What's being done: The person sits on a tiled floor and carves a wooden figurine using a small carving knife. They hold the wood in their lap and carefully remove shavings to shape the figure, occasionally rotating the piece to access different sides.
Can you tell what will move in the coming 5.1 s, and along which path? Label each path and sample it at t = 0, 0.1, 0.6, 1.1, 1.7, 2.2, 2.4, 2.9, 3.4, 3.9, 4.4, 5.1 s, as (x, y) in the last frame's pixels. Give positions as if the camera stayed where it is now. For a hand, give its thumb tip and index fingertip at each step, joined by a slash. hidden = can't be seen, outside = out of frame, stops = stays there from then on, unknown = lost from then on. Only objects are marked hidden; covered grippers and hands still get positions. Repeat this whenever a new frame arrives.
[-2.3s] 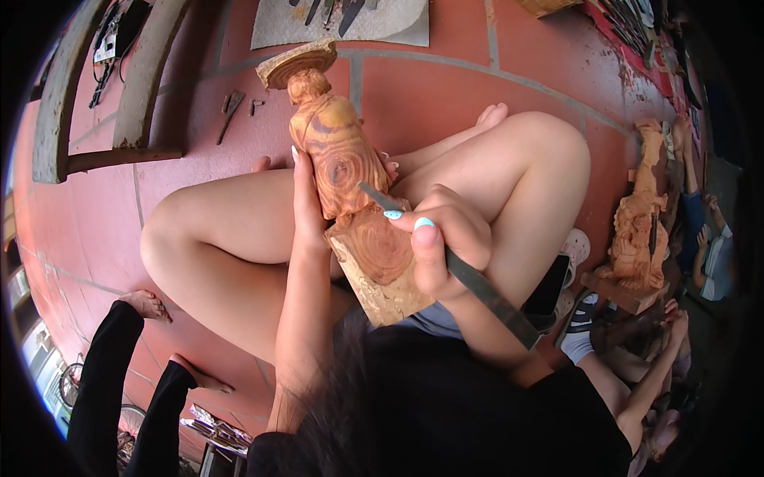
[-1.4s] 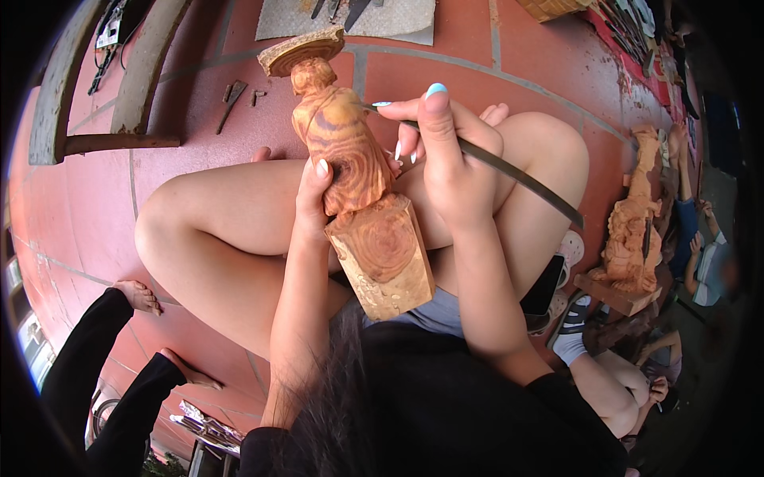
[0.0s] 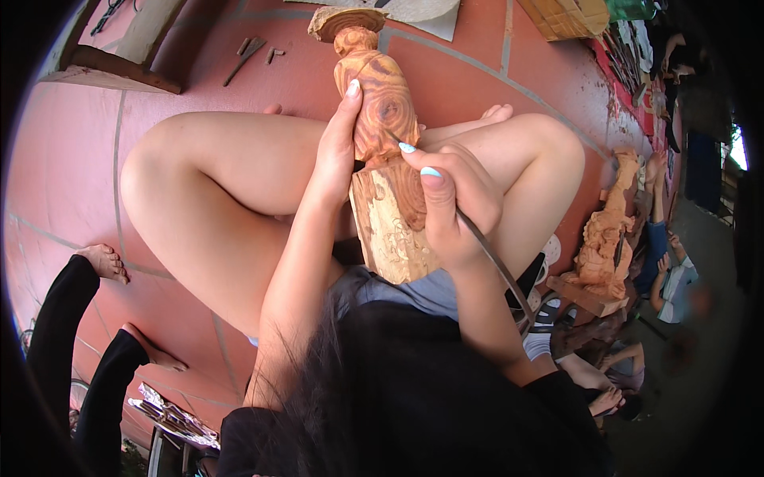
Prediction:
flat steel carving knife: (469, 225) (457, 236) (465, 231) (456, 252) (457, 237) (455, 238) (455, 242) (458, 241) (467, 240) (467, 241) (474, 246) (459, 241)
left hand: (348, 84)/(391, 95) (348, 84)/(392, 96) (353, 82)/(394, 91) (347, 85)/(393, 94) (349, 85)/(395, 96) (351, 86)/(398, 94) (349, 86)/(397, 94) (350, 83)/(401, 94) (350, 83)/(402, 94) (348, 83)/(397, 95) (351, 87)/(395, 96) (352, 81)/(374, 83)
right hand: (405, 168)/(414, 161) (396, 175)/(404, 171) (411, 165)/(412, 175) (408, 180)/(410, 185) (413, 171)/(421, 188) (411, 177)/(415, 185) (414, 178)/(419, 191) (416, 180)/(413, 189) (418, 177)/(410, 184) (418, 182)/(411, 187) (414, 192)/(417, 194) (397, 201)/(419, 188)

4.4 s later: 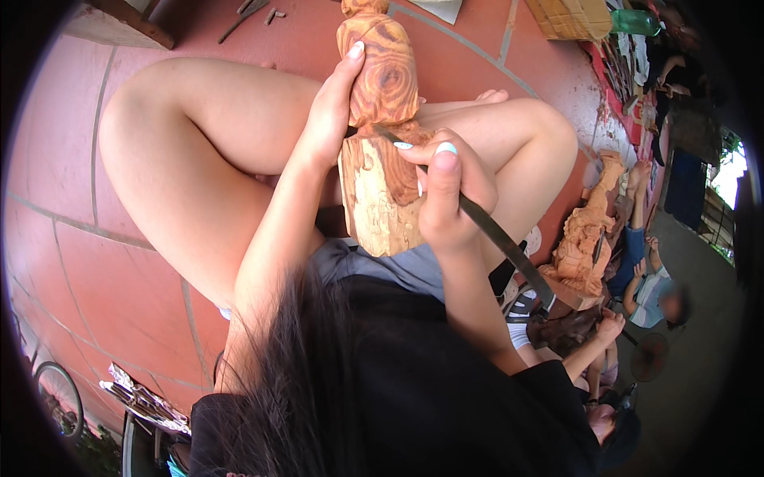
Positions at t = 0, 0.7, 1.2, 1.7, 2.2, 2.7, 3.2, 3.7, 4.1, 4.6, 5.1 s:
flat steel carving knife: (473, 211) (460, 203) (454, 205) (457, 219) (455, 224) (455, 222) (483, 209) (488, 179) (479, 175) (474, 213) (479, 236)
left hand: (353, 48)/(395, 64) (358, 38)/(376, 48) (357, 45)/(379, 54) (357, 45)/(383, 54) (361, 42)/(383, 46) (362, 45)/(387, 51) (359, 42)/(390, 52) (373, 101)/(393, 66) (372, 67)/(389, 55) (345, 44)/(400, 56) (366, 51)/(394, 45)
right hand: (416, 149)/(415, 155) (397, 156)/(419, 147) (384, 167)/(415, 152) (380, 179)/(414, 154) (374, 169)/(410, 158) (400, 157)/(416, 162) (466, 147)/(428, 148) (496, 142)/(458, 120) (477, 138)/(444, 104) (443, 169)/(427, 154) (389, 187)/(424, 170)

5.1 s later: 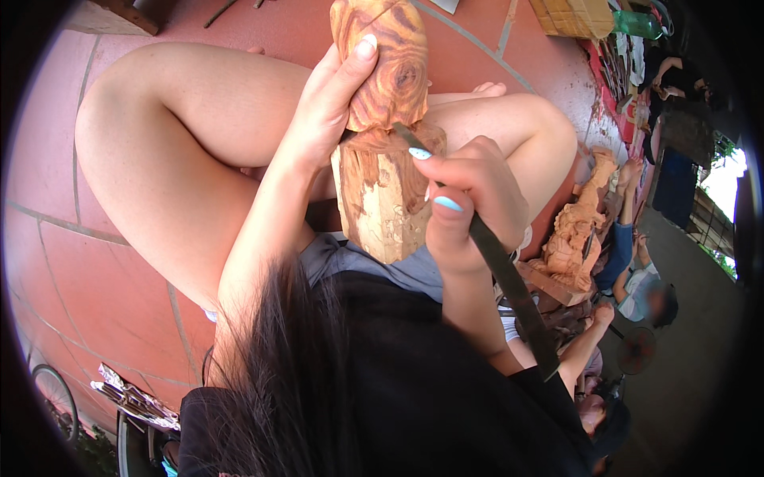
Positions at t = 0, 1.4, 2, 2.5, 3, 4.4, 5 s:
carved wooden figurine: (386, 112) (382, 124) (373, 123) (375, 122) (373, 123) (384, 114) (387, 112)
flat steel carving knife: (485, 241) (531, 226) (466, 231) (476, 238) (469, 244) (497, 211) (506, 211)
left hand: (366, 36)/(394, 31) (368, 55)/(394, 51) (348, 47)/(402, 63) (355, 44)/(402, 63) (353, 43)/(400, 63) (374, 38)/(393, 47) (387, 34)/(397, 43)
right hand: (390, 186)/(426, 168) (536, 197)/(478, 154) (407, 195)/(427, 158) (436, 176)/(431, 168) (439, 179)/(424, 178) (474, 129)/(440, 136) (472, 122)/(444, 132)

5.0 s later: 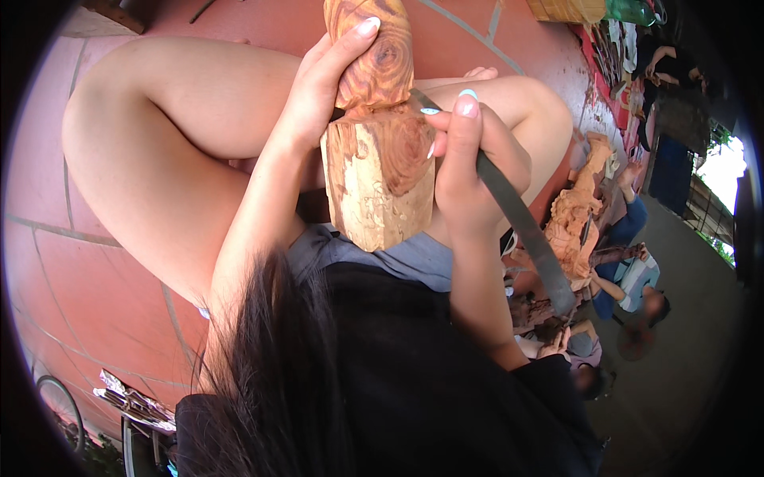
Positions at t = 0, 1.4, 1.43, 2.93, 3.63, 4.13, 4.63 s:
carved wooden figurine: (374, 95) (378, 92) (379, 92) (358, 106) (359, 105) (364, 106) (369, 104)
flat steel carving knife: (501, 191) (514, 178) (519, 180) (501, 171) (483, 187) (494, 192) (480, 215)
left hand: (371, 16)/(383, 27) (374, 16)/(389, 29) (374, 16)/(389, 30) (326, 29)/(351, 32) (324, 27)/(361, 35) (343, 30)/(373, 41) (347, 28)/(377, 41)
right hand: (462, 99)/(433, 112) (460, 81)/(434, 102) (461, 78)/(434, 101) (456, 120)/(436, 106) (418, 116)/(428, 107) (437, 113)/(433, 123) (433, 128)/(431, 135)

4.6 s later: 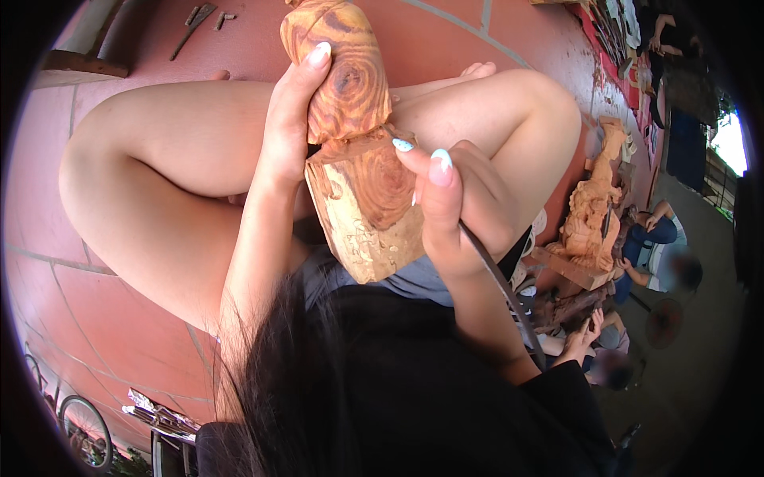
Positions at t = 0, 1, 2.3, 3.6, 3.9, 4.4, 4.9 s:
carved wooden figurine: (352, 124) (351, 114) (351, 116) (350, 116) (335, 120) (331, 132) (330, 130)
flat steel carving knife: (474, 242) (463, 218) (459, 215) (493, 197) (492, 210) (472, 236) (438, 265)
left hand: (313, 49)/(353, 54) (306, 28)/(351, 38) (308, 33)/(354, 41) (314, 33)/(349, 39) (310, 31)/(328, 33) (331, 36)/(302, 41) (312, 28)/(274, 48)
right hand: (413, 151)/(414, 157) (386, 132)/(393, 150) (415, 131)/(371, 144) (482, 129)/(414, 142) (470, 130)/(410, 144) (430, 162)/(390, 174) (363, 199)/(364, 179)

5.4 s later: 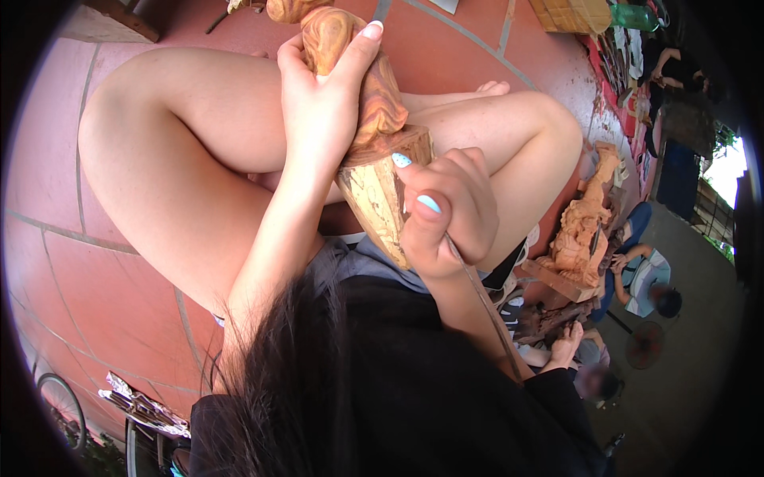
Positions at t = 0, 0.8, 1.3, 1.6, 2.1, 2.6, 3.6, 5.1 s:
carved wooden figurine: (372, 123) (374, 119) (374, 119) (373, 117) (364, 115) (345, 95) (381, 76) (401, 27)
flat steel carving knife: (463, 262) (454, 256) (445, 257) (448, 252) (491, 248) (406, 214) (434, 163) (546, 147)
left hand: (376, 28)/(326, 39) (371, 26)/(328, 36) (371, 22)/(335, 35) (372, 24)/(341, 35) (370, 36)/(333, 42) (341, 47)/(293, 57) (309, 113)/(282, 125) (352, 17)/outside
right hand: (384, 191)/(401, 172) (365, 218)/(395, 175) (359, 229)/(389, 179) (360, 222)/(395, 175) (428, 201)/(425, 155) (362, 144)/(366, 121) (401, 98)/(389, 99) (518, 87)/(491, 63)

